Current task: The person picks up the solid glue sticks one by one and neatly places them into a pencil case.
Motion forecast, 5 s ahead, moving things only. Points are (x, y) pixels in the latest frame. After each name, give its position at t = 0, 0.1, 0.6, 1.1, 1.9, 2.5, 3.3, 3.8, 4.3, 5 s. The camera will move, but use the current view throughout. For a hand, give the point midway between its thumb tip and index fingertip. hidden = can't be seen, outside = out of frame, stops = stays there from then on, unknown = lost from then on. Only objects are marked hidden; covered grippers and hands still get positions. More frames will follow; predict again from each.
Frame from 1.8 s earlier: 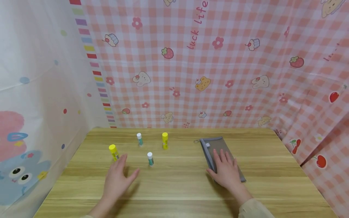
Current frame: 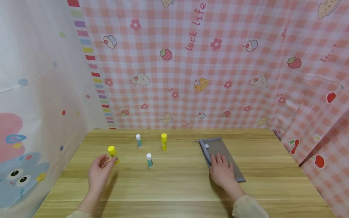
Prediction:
yellow glue stick: (113, 154) (113, 154) (113, 154) (113, 154) (114, 154) (115, 155) (120, 157) (124, 156) (130, 156) (146, 158)
left hand: (112, 154) (112, 154) (111, 152) (112, 149) (116, 149) (117, 151) (121, 151) (126, 150) (131, 151) (146, 153)

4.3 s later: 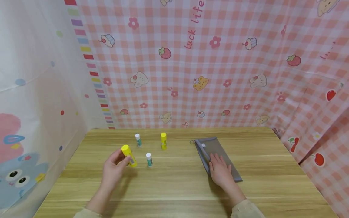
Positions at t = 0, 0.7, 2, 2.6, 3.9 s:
yellow glue stick: (129, 156) (145, 158) (181, 167) (191, 168) (202, 163)
left hand: (131, 151) (146, 152) (180, 159) (189, 160) (199, 155)

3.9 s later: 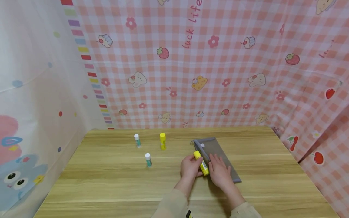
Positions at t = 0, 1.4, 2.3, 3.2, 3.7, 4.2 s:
yellow glue stick: (201, 163) (211, 153) stops
left hand: (198, 155) (200, 155) (199, 152) (190, 145) (185, 143) (174, 141)

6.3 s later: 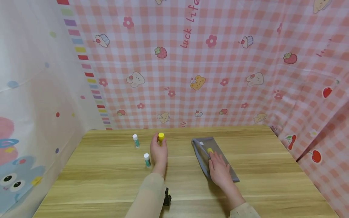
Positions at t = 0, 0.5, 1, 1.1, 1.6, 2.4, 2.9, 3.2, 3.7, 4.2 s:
yellow glue stick: (161, 139) (162, 139) (166, 140) (168, 141) (177, 147) (191, 151) (196, 156) (199, 158) (200, 160) (201, 161)
left hand: (161, 135) (162, 135) (166, 137) (168, 137) (176, 139) (187, 143) (192, 147) (194, 148) (197, 150) (197, 152)

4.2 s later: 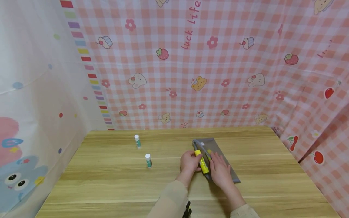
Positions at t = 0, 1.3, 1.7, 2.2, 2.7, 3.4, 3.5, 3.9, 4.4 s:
yellow glue stick: (202, 162) (208, 156) stops
left hand: (198, 152) (199, 153) (198, 155) (193, 157) (185, 157) (168, 154) (165, 153) (156, 151) (145, 151)

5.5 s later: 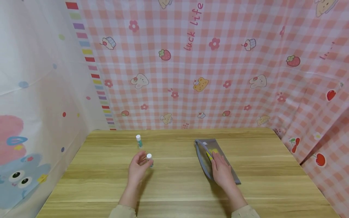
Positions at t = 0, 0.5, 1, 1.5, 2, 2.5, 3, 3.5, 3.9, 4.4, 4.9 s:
green and white glue stick: (150, 160) (150, 160) (150, 160) (153, 161) (161, 161) (173, 162) (186, 162) (193, 162) (198, 161) (200, 161) (202, 161)
left hand: (149, 154) (151, 155) (151, 155) (153, 155) (161, 154) (173, 155) (184, 154) (192, 155) (196, 154) (198, 154) (200, 155)

